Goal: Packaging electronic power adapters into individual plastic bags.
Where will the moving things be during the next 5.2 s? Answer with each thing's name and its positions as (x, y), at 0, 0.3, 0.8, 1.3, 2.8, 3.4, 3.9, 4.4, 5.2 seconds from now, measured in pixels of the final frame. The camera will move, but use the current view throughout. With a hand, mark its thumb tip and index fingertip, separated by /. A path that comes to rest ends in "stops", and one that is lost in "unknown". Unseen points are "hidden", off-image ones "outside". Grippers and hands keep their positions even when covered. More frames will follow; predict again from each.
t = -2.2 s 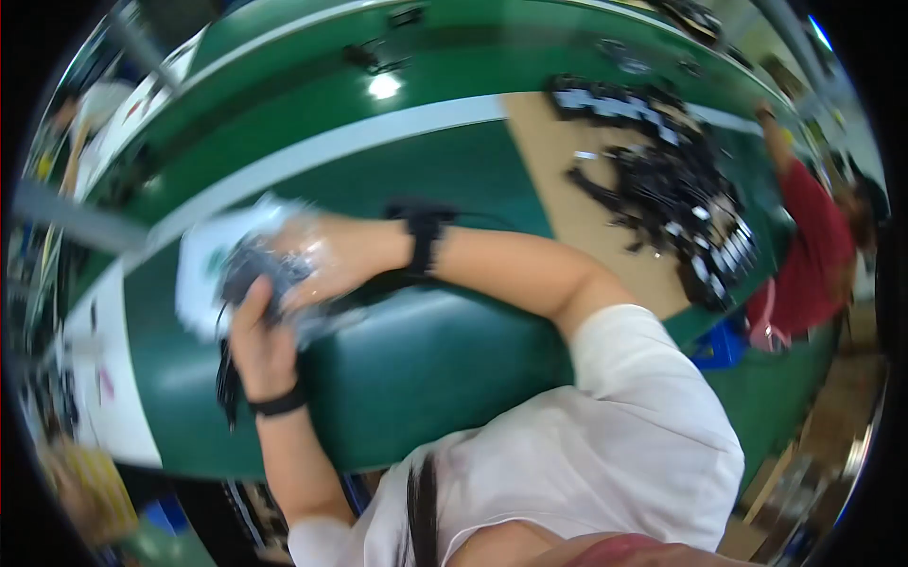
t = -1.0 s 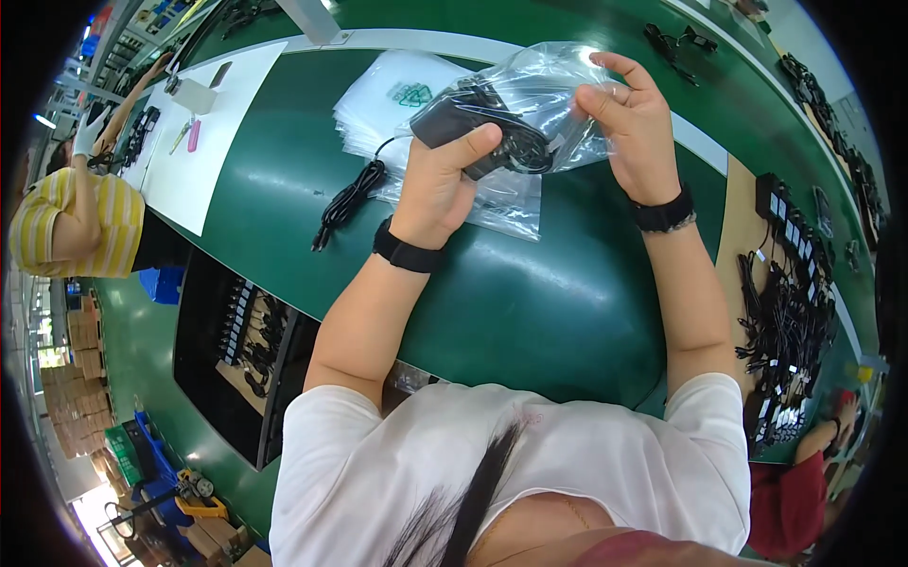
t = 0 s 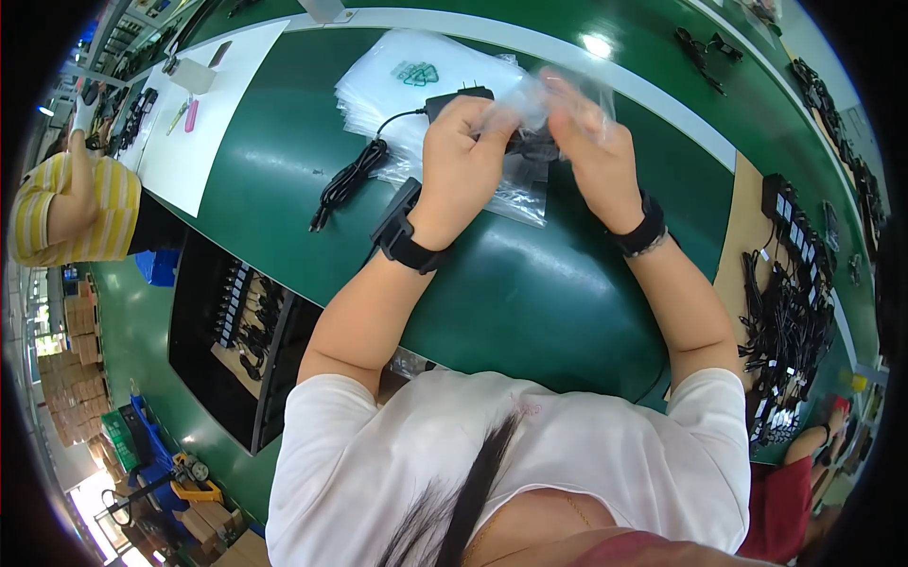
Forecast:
black power adapter in clear bag: (528, 130) (530, 138) (515, 150) (632, 27) (761, 131) stops
black power adapter with bundled cable: (721, 48) (721, 48) (721, 48) (721, 48) (474, 135) (500, 139) (494, 138) (414, 119) (504, 183)
left hand: (513, 118)/(508, 120) (500, 122)/(509, 117) (489, 104)/(483, 104) (469, 89)/(450, 73) (487, 147)/(496, 84) (511, 134)/(507, 96) (517, 135)/(498, 93) (467, 115)/(407, 74) (539, 176)/(498, 122)
right hand: (551, 120)/(537, 104) (567, 106)/(545, 112) (553, 105)/(523, 98) (639, 36)/(635, 24) (599, 88)/(584, 99) (558, 113)/(543, 93) (541, 144)/(527, 104) (536, 138)/(515, 155) (547, 128)/(514, 123)

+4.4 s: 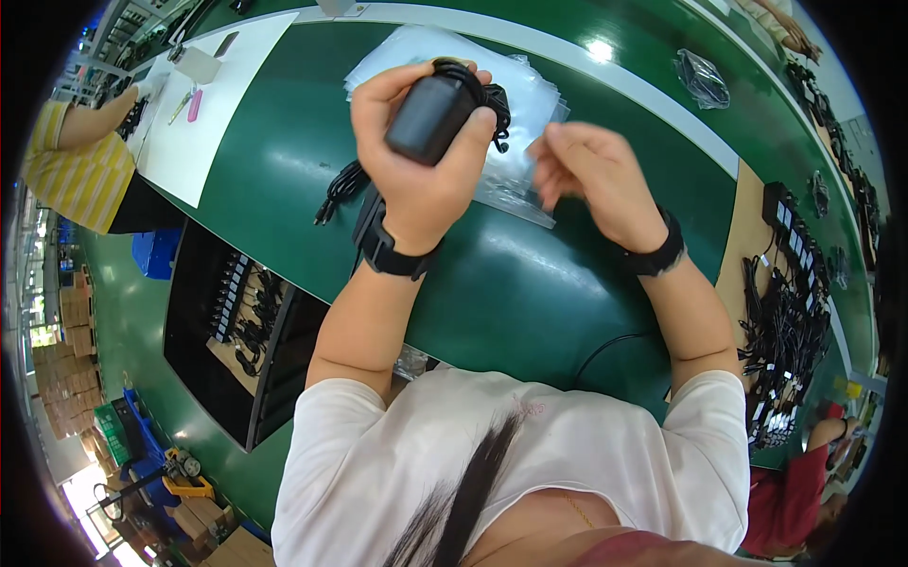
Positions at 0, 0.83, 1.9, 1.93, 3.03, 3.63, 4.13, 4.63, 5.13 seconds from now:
black power adapter with bundled cable: (437, 113) (520, 183) (769, 65) (775, 69) (673, 61) (619, 73) (597, 98) (583, 157) (543, 95)
clear plastic bag: hidden hidden hidden hidden (511, 101) (519, 126) (535, 116) (507, 115) (511, 66)
black power adapter with trailing cable: (345, 184) (345, 184) (483, 97) (476, 86) (445, 78) stops
left hand: (485, 112)/(428, 67) (555, 177)/(522, 121) (482, 122)/(468, 82) (476, 107)/(457, 75) (511, 110)/(481, 115) (532, 130)/(504, 129) (551, 132)/(533, 136) (574, 127)/(563, 131) (602, 119)/(590, 114)
right hand: (550, 139)/(527, 155) (560, 129)/(526, 122) (798, 100)/(775, 78) (806, 103)/(783, 79) (701, 74)/(671, 71) (642, 85)/(614, 90) (608, 110)/(607, 95) (576, 160)/(575, 123) (570, 138)/(581, 109)

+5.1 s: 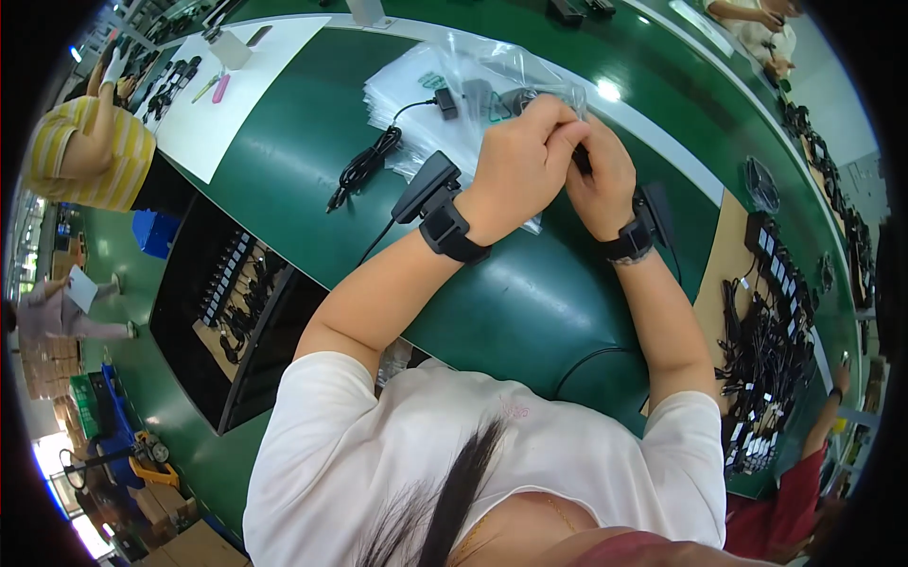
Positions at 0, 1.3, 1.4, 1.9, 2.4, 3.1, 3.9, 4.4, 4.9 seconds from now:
black power adapter with bundled cable: (532, 108) (467, 36) (468, 36) (415, 80) (433, 72) (434, 52) (442, 51) (461, 57) (451, 52)
clear plastic bag: (508, 82) (491, 48) (490, 47) (433, 87) (447, 92) (465, 51) (479, 22) (508, 55) (491, 33)
left hand: (580, 129)/(570, 125) (510, 88)/(498, 79) (496, 78)/(479, 67) (467, 68)/(465, 63) (512, 85)/(519, 76) (468, 72)/(477, 57) (474, 86)/(489, 58) (492, 101)/(503, 68) (484, 84)/(485, 56)
right hand: (555, 149)/(565, 123) (516, 79)/(542, 51) (523, 77)/(542, 53) (510, 92)/(521, 68) (534, 104)/(531, 68) (546, 92)/(535, 54) (616, 58)/(592, 48) (561, 85)/(560, 83) (535, 99)/(508, 57)

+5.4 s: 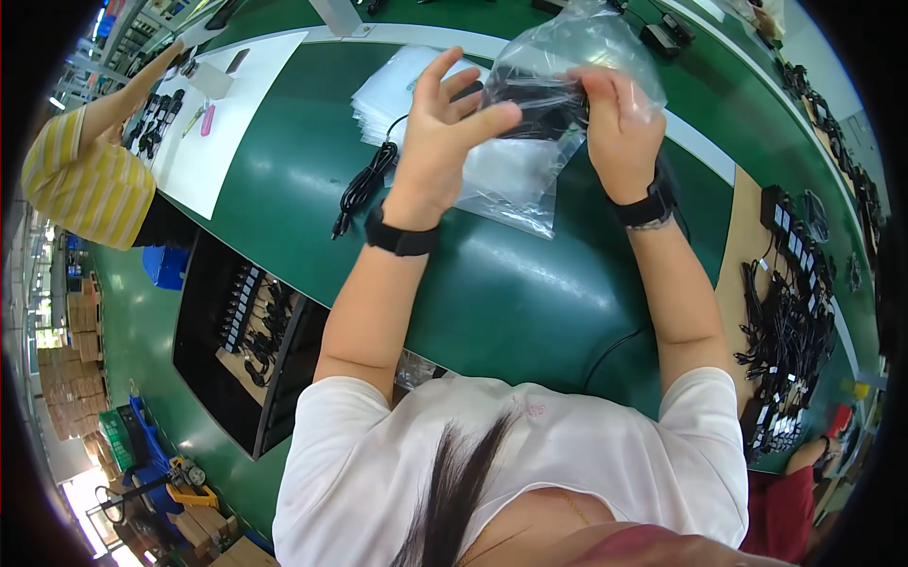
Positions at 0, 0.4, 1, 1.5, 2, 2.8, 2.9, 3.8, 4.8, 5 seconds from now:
black power adapter with bundled cable: (533, 108) (513, 135) (528, 141) (762, 133) (775, 156) stops
clear plastic bag: (567, 74) (511, 103) (537, 123) (766, 131) (775, 156) stops
black power adapter with bundled cable: (660, 40) (660, 40) (660, 40) (660, 40) (695, 31) (838, 240) (828, 202) (438, 47) (489, 144) (483, 146)
left hand: (516, 108)/(493, 67) (501, 108)/(500, 115) (473, 91)/(482, 99) (484, 94)/(478, 88) (462, 105)/(454, 91) (380, 467)/(281, 407) (555, 429)/(455, 272) (450, 15)/(452, 6) (524, 144)/(496, 119) (515, 138)/(488, 115)
right hand: (579, 77)/(568, 77) (545, 86)/(513, 97) (550, 112)/(526, 77) (733, 121)/(741, 107) (696, 49)/(706, 42) (846, 172)/(824, 150) (841, 147)/(816, 124) (650, 110)/(620, 86) (581, 99)/(547, 124) (561, 116)/(537, 126)

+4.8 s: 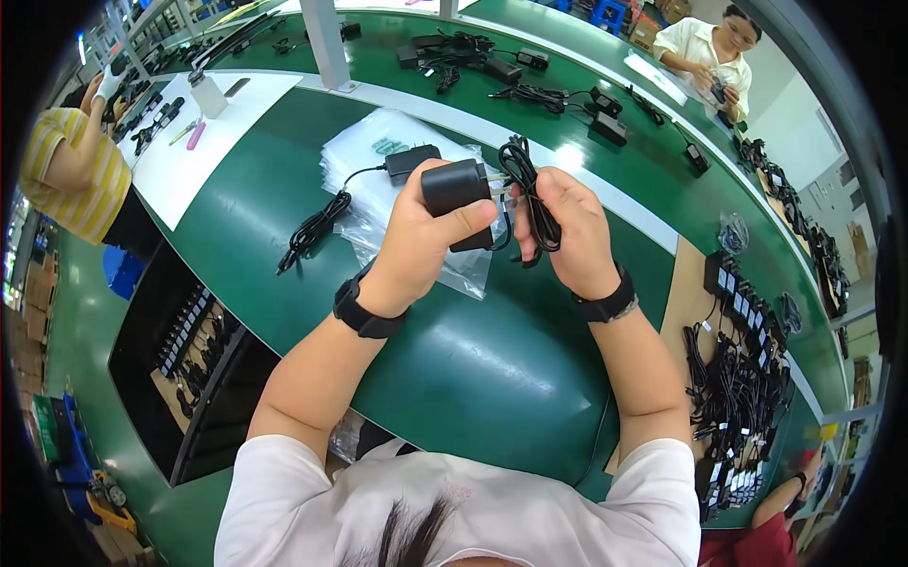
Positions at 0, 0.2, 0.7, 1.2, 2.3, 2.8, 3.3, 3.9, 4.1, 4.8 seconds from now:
black power adapter with bundled cable: (461, 201) (453, 203) (442, 200) (447, 219) (398, 188) (410, 137) (617, 24) (685, 85) (673, 78) (641, 67)
clear plastic bag: hidden hidden hidden hidden hidden hidden hidden (436, 165) (404, 155) (393, 161)
left hand: (493, 204)/(470, 181) (486, 198)/(463, 177) (471, 192)/(446, 177) (474, 231)/(465, 189) (425, 188)/(416, 142) (435, 129)/(432, 86) (457, 176)/(430, 139) (419, 163)/(403, 171) (397, 153)/(387, 160) (388, 172)/(380, 175)
right hand: (551, 168)/(516, 192) (531, 183)/(507, 193) (496, 214)/(496, 202) (494, 242)/(506, 239) (482, 174)/(470, 155) (436, 167)/(458, 113) (663, 75)/(626, 76) (704, 103)/(671, 93) (691, 100)/(661, 93) (664, 91)/(637, 85)

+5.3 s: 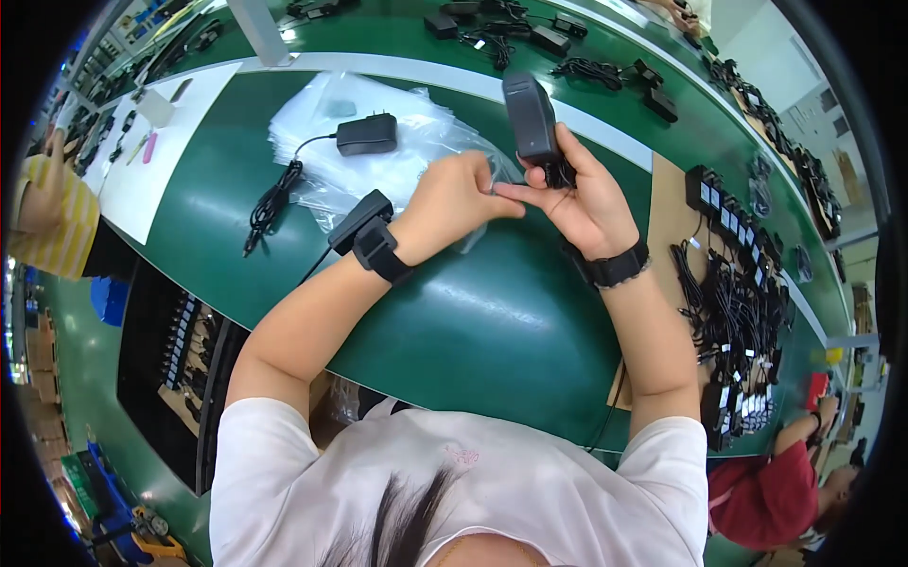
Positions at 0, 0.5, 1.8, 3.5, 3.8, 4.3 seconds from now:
black power adapter with bundled cable: (533, 125) (534, 156) (519, 75) (427, 112) (423, 110) (370, 101)
clear plastic bag: (461, 163) (474, 178) (507, 71) (446, 127) (444, 119) (409, 96)
left hand: (512, 205)/(471, 192) (495, 165)/(475, 173) (607, 179)/(600, 163) (407, 98)/(422, 84) (438, 112)/(449, 100) (393, 105)/(398, 86)
right hand: (561, 127)/(530, 132) (552, 163)/(548, 143) (523, 115)/(570, 53) (444, 128)/(458, 90) (450, 125)/(465, 83) (498, 96)/(499, 57)

